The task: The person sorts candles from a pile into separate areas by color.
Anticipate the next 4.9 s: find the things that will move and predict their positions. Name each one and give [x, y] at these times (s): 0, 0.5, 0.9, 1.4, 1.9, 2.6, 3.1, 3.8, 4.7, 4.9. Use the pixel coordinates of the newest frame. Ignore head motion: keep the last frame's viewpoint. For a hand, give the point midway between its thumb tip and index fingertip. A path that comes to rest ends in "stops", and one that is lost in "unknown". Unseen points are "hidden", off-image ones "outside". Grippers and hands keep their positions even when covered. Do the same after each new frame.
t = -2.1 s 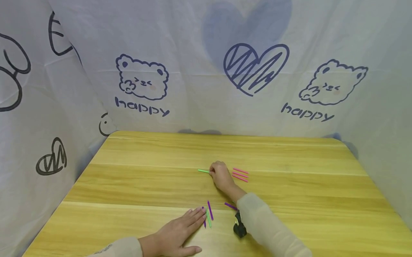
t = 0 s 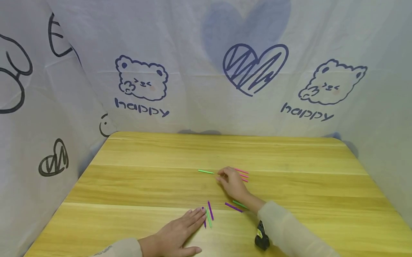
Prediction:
right hand: [215, 174] [221, 179] [227, 182] [233, 187] [239, 194] [243, 202] [243, 202] [243, 202] [241, 197] [239, 195]

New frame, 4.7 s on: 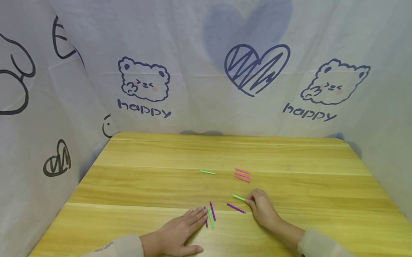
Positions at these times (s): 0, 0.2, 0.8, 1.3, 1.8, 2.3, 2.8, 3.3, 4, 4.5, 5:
green candle: [241, 198] [238, 197] [229, 190] [219, 185] [207, 177] [205, 175] [206, 174] [207, 176] stops
right hand: [243, 197] [240, 196] [232, 190] [223, 184] [211, 177] [209, 174] [209, 173] [210, 175] [210, 173] [211, 172] [216, 173]

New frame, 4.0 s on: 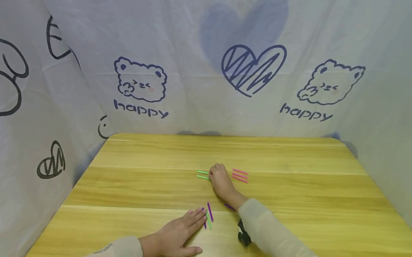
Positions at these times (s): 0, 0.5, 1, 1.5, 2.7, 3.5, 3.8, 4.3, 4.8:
right hand: [208, 173] [209, 172] [214, 174] [220, 178] [229, 206] [238, 212] stops

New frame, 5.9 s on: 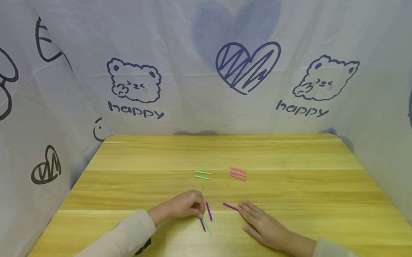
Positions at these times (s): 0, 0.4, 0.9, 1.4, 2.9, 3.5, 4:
green candle: [207, 226] [208, 223] [207, 215] [204, 203] [199, 183] stops
left hand: [202, 211] [201, 210] [200, 204] [196, 196] [192, 177] stops

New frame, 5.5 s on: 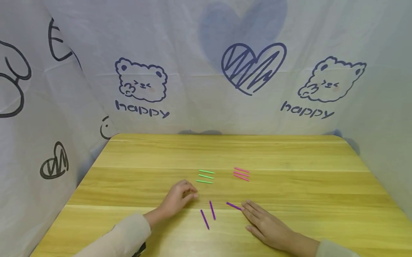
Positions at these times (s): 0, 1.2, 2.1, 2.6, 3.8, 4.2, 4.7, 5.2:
left hand: [197, 191] [210, 199] [208, 203] [207, 203] [203, 194] [203, 209] [202, 215] [201, 218]

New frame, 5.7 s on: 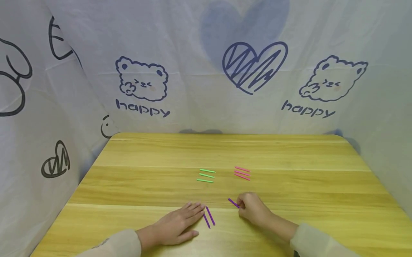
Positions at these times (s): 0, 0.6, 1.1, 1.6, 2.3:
purple candle: [235, 204] [231, 205] [224, 206] [217, 209] [215, 210]
right hand: [236, 205] [234, 206] [226, 207] [220, 211] [217, 211]

